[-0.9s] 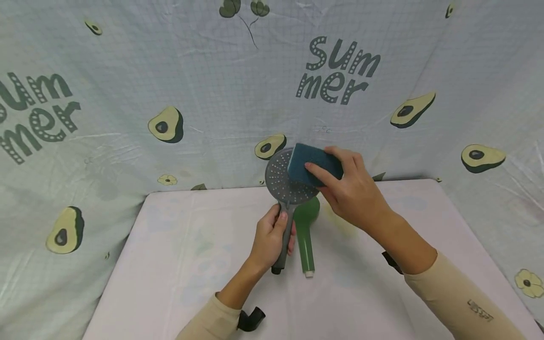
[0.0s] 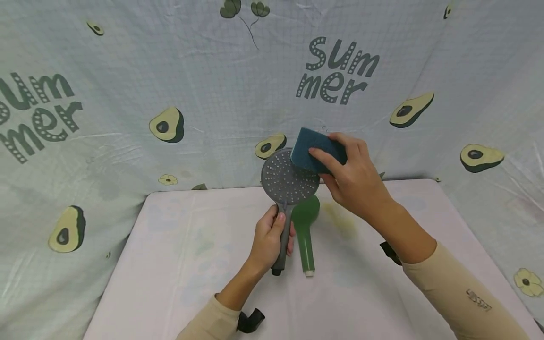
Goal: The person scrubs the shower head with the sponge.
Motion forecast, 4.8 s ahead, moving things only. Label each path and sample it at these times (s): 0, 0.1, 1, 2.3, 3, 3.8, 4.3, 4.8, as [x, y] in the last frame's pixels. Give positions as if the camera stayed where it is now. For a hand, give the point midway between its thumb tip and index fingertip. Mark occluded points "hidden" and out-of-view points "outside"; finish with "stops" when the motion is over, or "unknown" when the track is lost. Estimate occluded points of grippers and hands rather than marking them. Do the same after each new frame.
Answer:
grey shower head: [288, 194] [288, 194] [282, 189] [293, 197] [285, 186] [302, 203] [304, 206] [290, 200]
blue and mint sponge: [317, 152] [317, 151] [310, 184] [328, 158] [321, 195] [317, 155] [308, 161] [338, 167]
right hand: [312, 166] [311, 164] [309, 194] [329, 162] [323, 197] [316, 158] [308, 167] [340, 170]

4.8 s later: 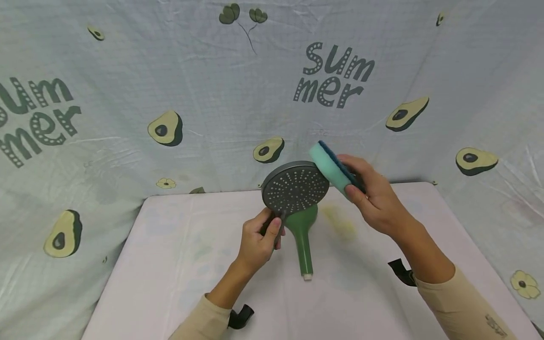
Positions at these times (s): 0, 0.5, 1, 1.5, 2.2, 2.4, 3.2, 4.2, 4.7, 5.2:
grey shower head: [288, 203] [286, 204] [272, 216] [288, 199] [273, 214] [272, 216] [287, 198] [280, 192] [281, 190] [271, 180]
blue and mint sponge: [335, 170] [322, 166] [295, 195] [313, 177] [295, 195] [291, 198] [320, 190] [316, 207] [311, 199] [289, 233]
left hand: [279, 219] [275, 213] [277, 212] [275, 215] [275, 213] [276, 214] [280, 216] [272, 193] [273, 187] [262, 174]
right hand: [338, 173] [319, 178] [296, 205] [312, 188] [297, 206] [294, 208] [316, 199] [312, 215] [306, 205] [289, 236]

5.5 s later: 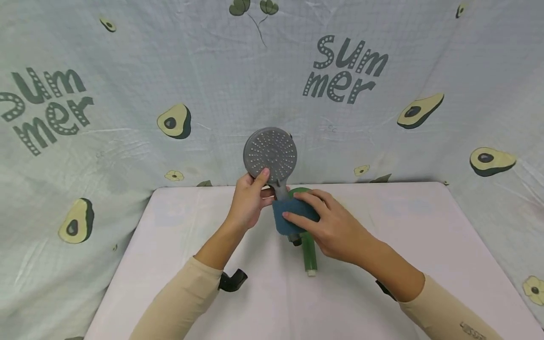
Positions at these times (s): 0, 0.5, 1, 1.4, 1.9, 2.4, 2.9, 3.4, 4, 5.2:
grey shower head: [276, 175] [274, 174] [275, 171] [278, 175] [283, 175] [274, 174] [272, 172] [266, 168] [277, 176] [269, 168]
blue and mint sponge: [295, 215] [295, 217] [303, 205] [304, 200] [297, 208] [293, 222] [299, 206] [309, 226] [304, 194] [317, 233]
right hand: [293, 222] [293, 223] [297, 212] [301, 209] [296, 215] [294, 230] [293, 215] [306, 230] [302, 201] [315, 239]

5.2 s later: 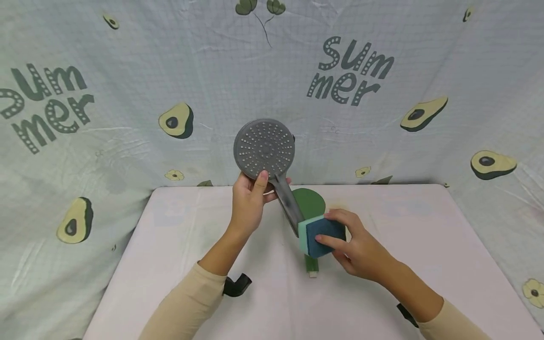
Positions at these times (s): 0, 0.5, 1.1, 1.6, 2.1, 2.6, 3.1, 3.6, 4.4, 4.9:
grey shower head: [273, 170] [273, 169] [277, 172] [274, 175] [267, 174] [265, 180] [271, 184] [284, 188] stops
blue and mint sponge: [320, 235] [297, 241] [322, 238] [301, 243] [330, 224] [325, 223] [322, 227] [317, 198] [295, 237] [297, 220]
left hand: [265, 166] [264, 166] [267, 169] [261, 167] [255, 163] [268, 169] [267, 176] [277, 183] [272, 181] [273, 181]
right hand: [319, 242] [297, 252] [321, 245] [299, 253] [326, 232] [321, 231] [318, 235] [315, 201] [293, 238] [294, 223]

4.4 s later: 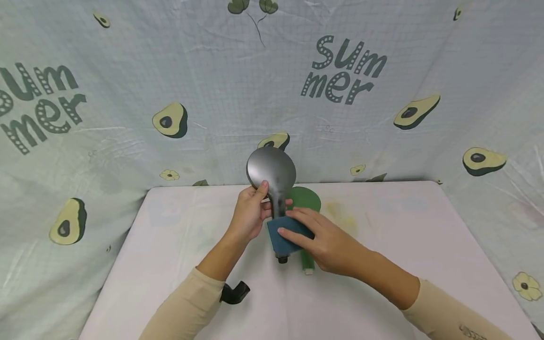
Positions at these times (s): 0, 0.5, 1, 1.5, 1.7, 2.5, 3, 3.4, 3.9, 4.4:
grey shower head: [275, 188] [278, 187] [276, 187] [277, 184] [275, 187] [275, 179] [269, 181] [277, 183] [268, 180] [267, 177]
blue and mint sponge: [290, 235] [292, 219] [290, 232] [290, 211] [286, 223] [299, 192] [295, 249] [296, 200] [300, 227] [297, 217]
left hand: [267, 179] [268, 179] [270, 181] [274, 188] [269, 186] [274, 186] [259, 173] [272, 183] [256, 171] [256, 167]
right hand: [288, 236] [289, 222] [288, 234] [285, 218] [282, 230] [297, 199] [293, 251] [295, 205] [297, 229] [294, 220]

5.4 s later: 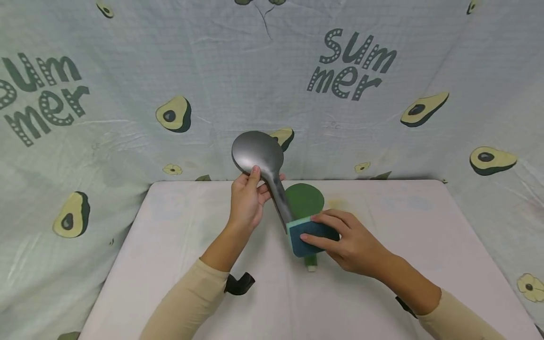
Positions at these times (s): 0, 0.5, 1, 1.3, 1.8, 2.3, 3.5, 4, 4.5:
grey shower head: [269, 173] [265, 174] [272, 172] [273, 173] [264, 175] [251, 189] [245, 218] stops
blue and mint sponge: [311, 235] [294, 237] [311, 237] [291, 244] [319, 231] [348, 218] [388, 207] [392, 203] [392, 201]
left hand: [255, 162] [253, 163] [260, 162] [261, 163] [253, 164] [241, 183] [235, 211] [233, 215] [229, 216]
right hand: [307, 242] [290, 246] [309, 241] [289, 253] [319, 238] [344, 226] [383, 212] [388, 205] [390, 203]

